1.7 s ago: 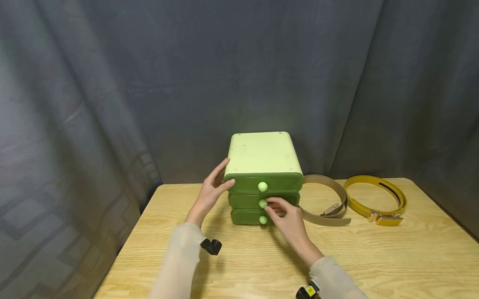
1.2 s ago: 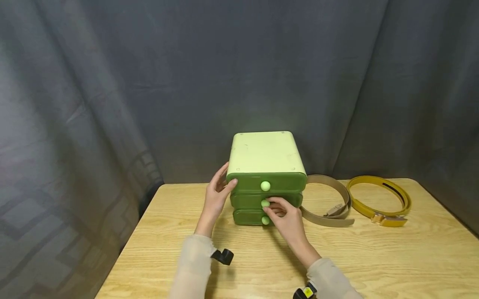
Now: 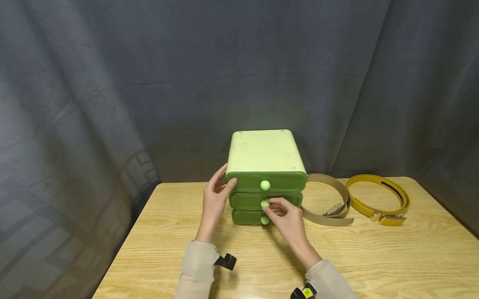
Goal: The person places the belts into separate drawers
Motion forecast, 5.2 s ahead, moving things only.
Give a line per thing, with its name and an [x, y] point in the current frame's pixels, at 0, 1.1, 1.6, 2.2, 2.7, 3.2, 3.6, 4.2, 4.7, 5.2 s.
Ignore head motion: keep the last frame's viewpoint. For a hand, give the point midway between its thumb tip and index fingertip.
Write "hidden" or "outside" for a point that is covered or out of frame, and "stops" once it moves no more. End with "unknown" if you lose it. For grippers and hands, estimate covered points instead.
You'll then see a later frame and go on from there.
green drawer with round knob: [264, 200] [265, 204] [265, 205] [266, 209] [266, 212] [267, 214] [267, 216] [268, 219] stops
right hand: [267, 207] [267, 212] [267, 215] [268, 221] [268, 226] [269, 231] [268, 235] [269, 242] [269, 245] [269, 247]

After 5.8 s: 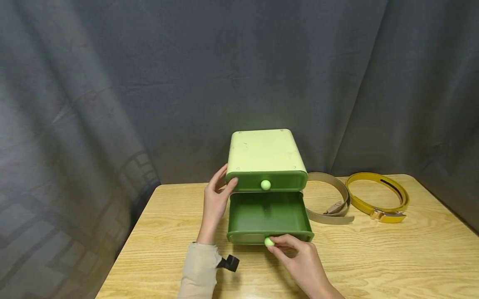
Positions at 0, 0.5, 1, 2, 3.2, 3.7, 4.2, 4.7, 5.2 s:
right hand: [271, 249] [273, 249] [293, 248] [328, 236] [336, 215] [337, 207] [335, 205] [332, 205] [329, 210]

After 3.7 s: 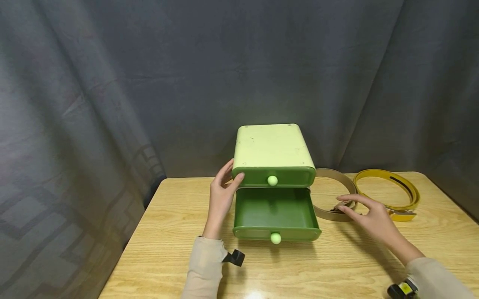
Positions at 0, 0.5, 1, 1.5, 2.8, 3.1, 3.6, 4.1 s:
right hand: [345, 205] [343, 203] [340, 202] [336, 208] [337, 215] stops

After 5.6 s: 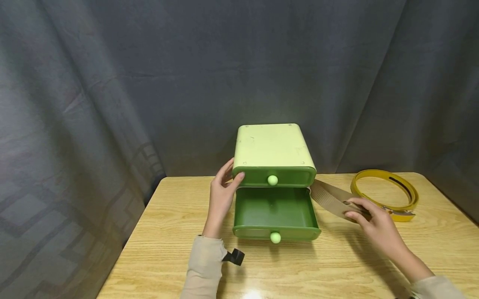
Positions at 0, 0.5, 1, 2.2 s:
tan belt: [338, 202] [341, 204] [344, 205] [351, 211]
right hand: [351, 210] [356, 211] [361, 214] [370, 223]

